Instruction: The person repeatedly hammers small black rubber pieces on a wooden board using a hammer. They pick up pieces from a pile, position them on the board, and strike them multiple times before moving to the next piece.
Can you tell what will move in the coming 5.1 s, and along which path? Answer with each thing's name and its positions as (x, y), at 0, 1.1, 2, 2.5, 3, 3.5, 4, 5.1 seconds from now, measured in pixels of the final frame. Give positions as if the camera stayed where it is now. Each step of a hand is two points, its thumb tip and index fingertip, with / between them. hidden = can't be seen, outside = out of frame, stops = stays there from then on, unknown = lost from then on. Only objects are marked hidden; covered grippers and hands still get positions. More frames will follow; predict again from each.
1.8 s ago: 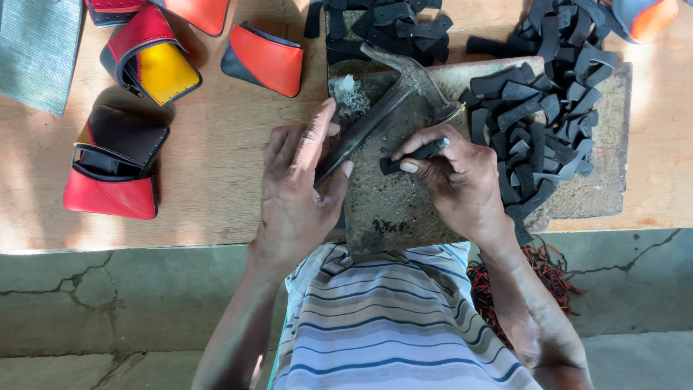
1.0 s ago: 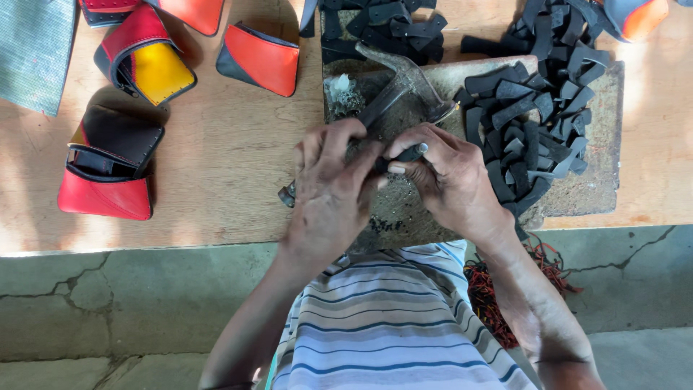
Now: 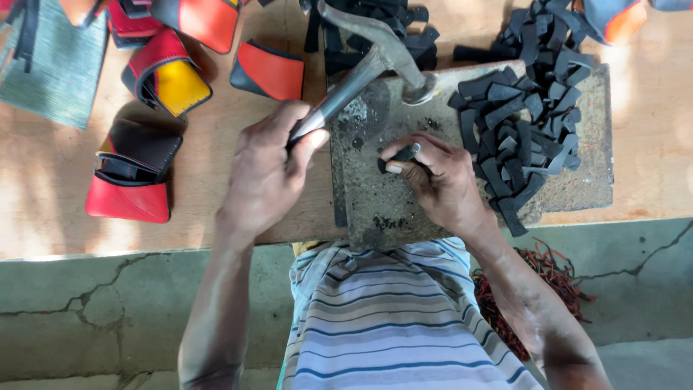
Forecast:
metal claw hammer: (353, 85) (352, 131) (379, 93) (379, 93) (379, 93) (378, 92) (345, 87) (370, 83)
dark metal hole punch: (405, 154) (406, 161) (445, 137) (452, 134) (427, 145) (407, 159) (411, 149) (483, 123)
small black rubber strip: (384, 165) hidden (405, 146) (400, 152) (394, 157) (391, 155) hidden (417, 162)
left hand: (326, 129)/(310, 120) (285, 180)/(319, 132) (408, 170)/(399, 118) (405, 163)/(403, 137) (361, 147)/(333, 112) (364, 145)/(340, 105) (288, 143)/(276, 97) (396, 168)/(420, 136)
right hand: (400, 164)/(388, 155) (408, 170)/(398, 146) (421, 145)/(419, 135) (433, 141)/(432, 130) (404, 153)/(407, 147) (422, 170)/(398, 154) (404, 158)/(408, 156) (460, 128)/(462, 126)

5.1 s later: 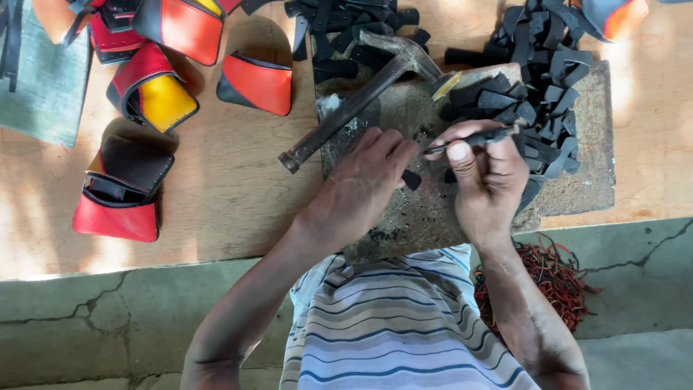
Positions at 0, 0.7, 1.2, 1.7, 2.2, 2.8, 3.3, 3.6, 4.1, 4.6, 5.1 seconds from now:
dark metal hole punch: (475, 139) (437, 179) (460, 150) (421, 163) (417, 164) (420, 167) (416, 165) (414, 163) (412, 163) (409, 170) (402, 169)
small black rubber strip: (409, 179) (373, 150) (393, 166) (378, 177) stops
left hand: (389, 185)/(412, 153) (362, 161)/(369, 137) (381, 186)/(387, 140) (380, 191)/(374, 117) (322, 168)/(297, 115) (379, 196)/(361, 126) (360, 185)/(354, 131) (320, 177)/(309, 128) (315, 177)/(309, 131) (319, 175)/(313, 128) (360, 125)/(331, 121)
right hand: (452, 144)/(454, 142) (424, 185)/(411, 189) (443, 159)/(441, 150) (396, 177)/(397, 166) (394, 179)/(393, 174) (399, 177)/(399, 169) (400, 176)/(393, 167) (395, 175)/(391, 168) (393, 174)/(390, 170) (399, 173)/(391, 171) (411, 179)/(386, 172)

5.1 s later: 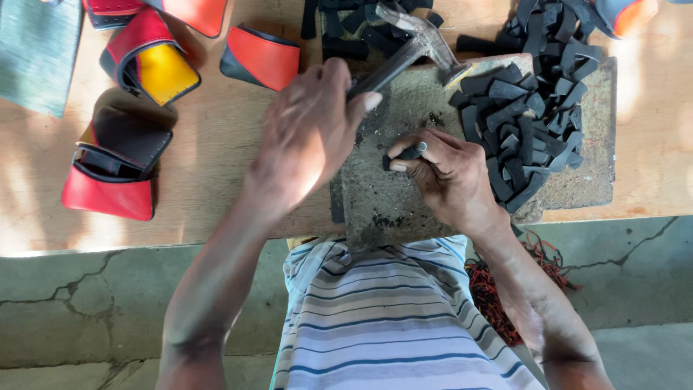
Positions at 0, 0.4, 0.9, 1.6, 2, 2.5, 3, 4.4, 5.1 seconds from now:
metal claw hammer: (381, 75) (383, 77) (382, 73) (352, 146) (363, 147) (362, 62) (361, 50) (366, 109) (366, 109)
dark metal hole punch: (410, 152) (413, 152) (416, 153) (416, 156) (414, 155) (412, 153) (415, 138) (469, 177) (535, 110)
small black rubber strip: (388, 163) (391, 164) (396, 168) hidden hidden hidden (389, 156) (416, 130) hidden
left hand: (371, 103)/(341, 97) (371, 121)/(334, 99) (309, 136)/(321, 68) (302, 160)/(341, 118) (303, 176)/(342, 134) (276, 133)/(308, 57) (345, 94)/(347, 42) (402, 136)/(415, 100) (457, 172)/(458, 148)
right hand: (418, 163)/(395, 153) (404, 163)/(399, 156) (409, 166)/(404, 160) (415, 163)/(406, 151) (413, 164)/(398, 146) (416, 162)/(400, 148) (405, 155)/(397, 145) (445, 179)/(448, 168) (517, 108)/(516, 104)

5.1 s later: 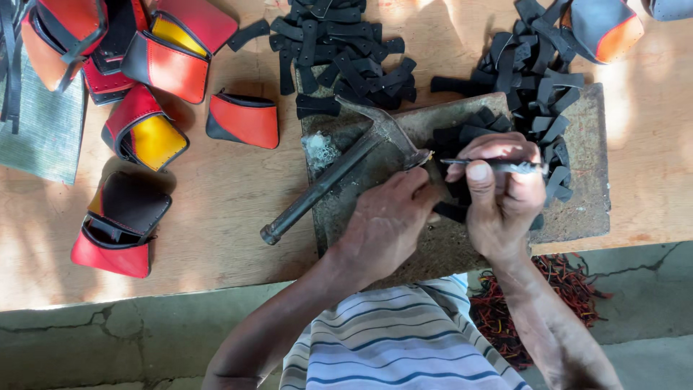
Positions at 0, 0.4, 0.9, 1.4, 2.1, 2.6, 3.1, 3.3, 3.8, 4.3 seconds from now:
metal claw hammer: (343, 164) (343, 164) (343, 164) (343, 164) (343, 164) (343, 164) (337, 158) (327, 156) (318, 217) (309, 202)
dark metal hole punch: (496, 166) (442, 183) (423, 196) (412, 194) (395, 195) (389, 200) stops
small black rubber strip: (450, 211) (386, 206) (383, 213) (371, 208) (363, 209) (362, 210) (363, 209) (363, 209) hidden hidden
left hand: (435, 219)/(433, 196) (378, 218)/(367, 204) (366, 216)/(361, 211) (367, 220)/(361, 205) (285, 204)/(275, 189) (291, 203)/(278, 189) (326, 196)/(293, 182) (304, 200)/(286, 193) (271, 267)/(275, 220) (219, 254)/(249, 208)
right hand: (476, 166)/(478, 158) (414, 187)/(422, 177) (403, 200)/(410, 188) (395, 199)/(397, 191) (375, 203)/(378, 192) (387, 206)/(376, 204) (382, 208)/(373, 201) (380, 210)/(374, 204) (378, 210)/(369, 203) (392, 213)/(379, 207)

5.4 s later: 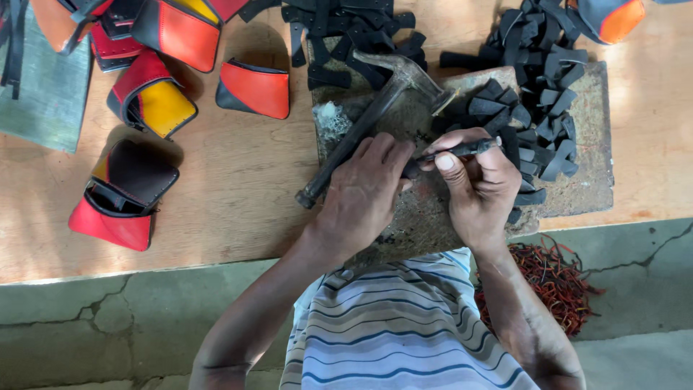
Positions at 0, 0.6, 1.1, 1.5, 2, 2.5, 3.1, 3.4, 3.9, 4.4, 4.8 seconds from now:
metal claw hammer: (367, 118) (367, 118) (367, 118) (367, 118) (367, 118) (367, 118) (367, 118) (367, 118) (367, 115) (337, 120) (334, 178)
dark metal hole punch: (461, 149) (466, 151) (415, 184) (465, 160) (421, 163) (413, 165) (403, 174) (405, 175) (404, 173) (400, 174) hidden
small black rubber strip: (412, 169) (390, 149) (369, 128) (402, 177) (383, 180) (380, 182) (376, 186) (376, 185) (379, 182) (379, 182) hidden
left hand: (406, 181)/(409, 148) (384, 190)/(403, 163) (354, 134)/(355, 132) (394, 194)/(391, 157) (381, 193)/(377, 129) (299, 164)/(279, 114) (306, 164)/(289, 115) (319, 159)/(305, 119) (353, 156)/(330, 135) (315, 164)/(304, 148) (285, 221)/(287, 169)
right hand: (440, 154)/(442, 144) (446, 163)/(444, 150) (406, 197)/(398, 196) (444, 171)/(446, 157) (397, 176)/(398, 163) (391, 179)/(393, 174) (389, 185)/(403, 154) (391, 184)/(404, 156) (406, 178)/(388, 171) (399, 181)/(391, 176) (399, 186)/(390, 177)

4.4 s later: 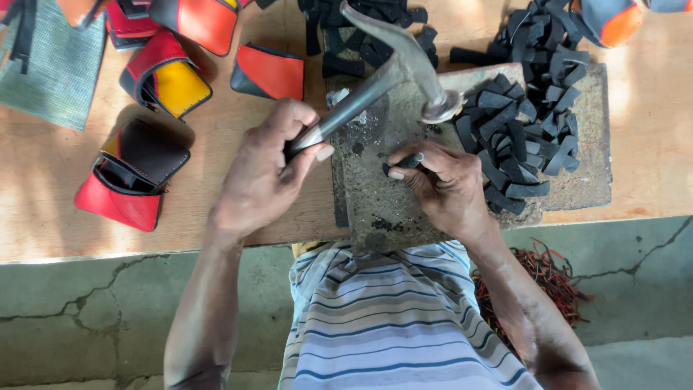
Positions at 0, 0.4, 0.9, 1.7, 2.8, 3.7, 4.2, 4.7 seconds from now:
metal claw hammer: (352, 104) (349, 154) (358, 153) (376, 85) (374, 121) stops
dark metal hole punch: (409, 161) hidden hidden (424, 145) (463, 146) (512, 179) (535, 160) (476, 147)
small black rubber strip: (388, 169) hidden hidden (395, 165) (404, 158) hidden hidden hidden
small black rubber strip: hidden hidden hidden hidden hidden hidden (461, 111) (411, 152)
left hand: (329, 146)/(318, 130) (300, 195)/(306, 143) (295, 161)/(313, 97) (354, 121)/(357, 90) (401, 172)/(403, 117) (496, 122)/(529, 111) (448, 118)/(464, 92) (400, 170)/(400, 148)
right hand: (407, 169)/(400, 162) (407, 174)/(399, 163) (404, 176)/(400, 165) (401, 159)/(403, 154) (441, 152)/(445, 143) (488, 176)/(495, 162) (517, 159)/(518, 146) (456, 151)/(460, 143)

